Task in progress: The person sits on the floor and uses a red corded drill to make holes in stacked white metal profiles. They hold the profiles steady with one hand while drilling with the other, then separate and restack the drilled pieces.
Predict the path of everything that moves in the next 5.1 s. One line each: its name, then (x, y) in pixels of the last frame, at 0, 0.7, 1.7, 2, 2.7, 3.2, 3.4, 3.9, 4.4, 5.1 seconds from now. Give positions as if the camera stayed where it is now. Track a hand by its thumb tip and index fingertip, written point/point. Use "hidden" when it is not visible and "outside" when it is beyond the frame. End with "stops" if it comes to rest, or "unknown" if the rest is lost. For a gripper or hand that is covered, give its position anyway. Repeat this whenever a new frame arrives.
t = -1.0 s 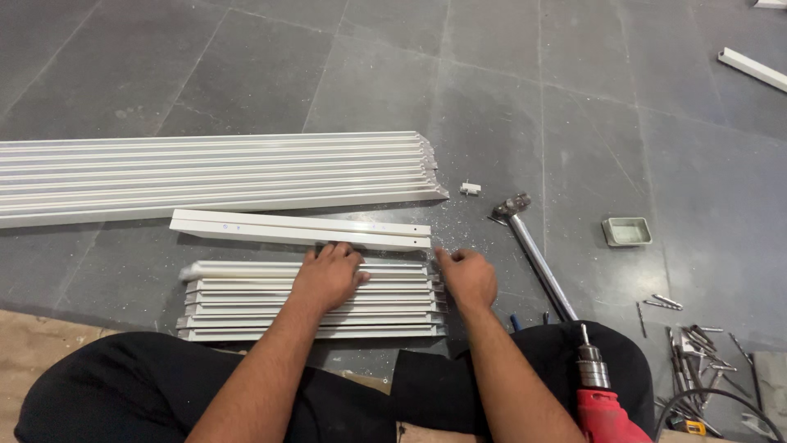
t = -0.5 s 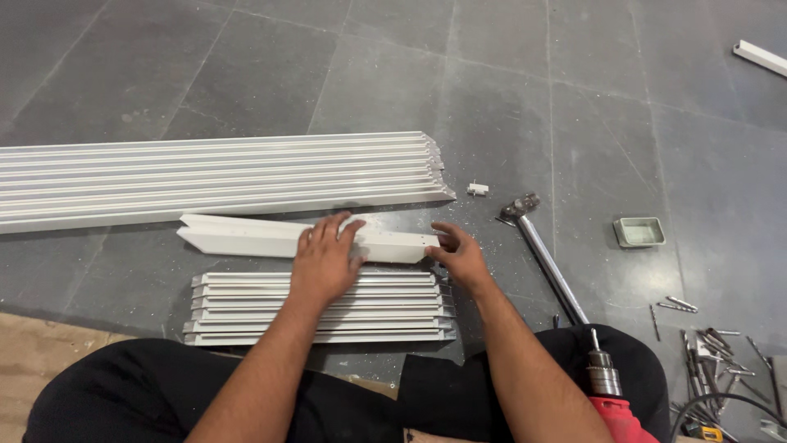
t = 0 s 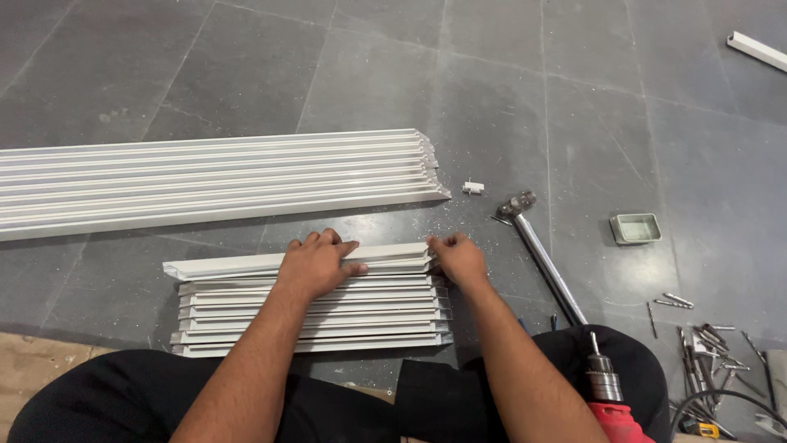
red corded drill: (615, 422) (615, 422) (659, 427) (584, 316) (495, 291) (495, 290) (494, 290) (471, 289) (461, 287) (451, 287)
stack of short white profiles: (314, 315) (312, 303) (303, 290) (296, 296) stops
left hand: (367, 269)/(353, 247) (365, 266)/(350, 240) (401, 275)/(369, 231) (399, 274)/(369, 234) (401, 276)/(369, 235) (401, 278)/(370, 238) (402, 278)/(371, 237) (402, 281)/(370, 242) stops
right hand: (427, 237)/(442, 246) (390, 339)/(372, 292) outside/(707, 381) (611, 371)/(580, 281) (519, 324)/(488, 266) (518, 323)/(491, 266) (516, 321)/(487, 263) (482, 321)/(472, 264) (476, 315)/(461, 263) (473, 310)/(446, 267)

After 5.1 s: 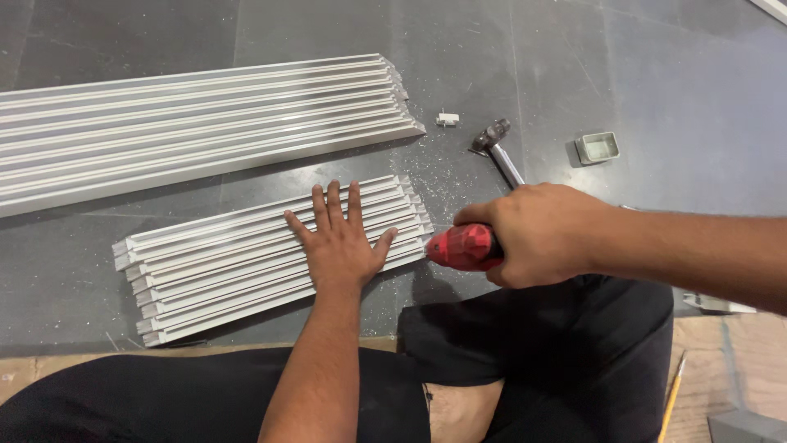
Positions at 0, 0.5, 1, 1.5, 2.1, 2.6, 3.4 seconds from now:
red corded drill: (467, 247) (461, 252) (459, 251) (461, 251) (464, 249) (461, 246) (490, 221)
right hand: (502, 277)/(459, 225) (500, 276)/(457, 234) (499, 260)/(446, 239) (506, 254)/(447, 234) (509, 250)/(449, 232) (513, 249)/(446, 234) (525, 244)/(472, 199)

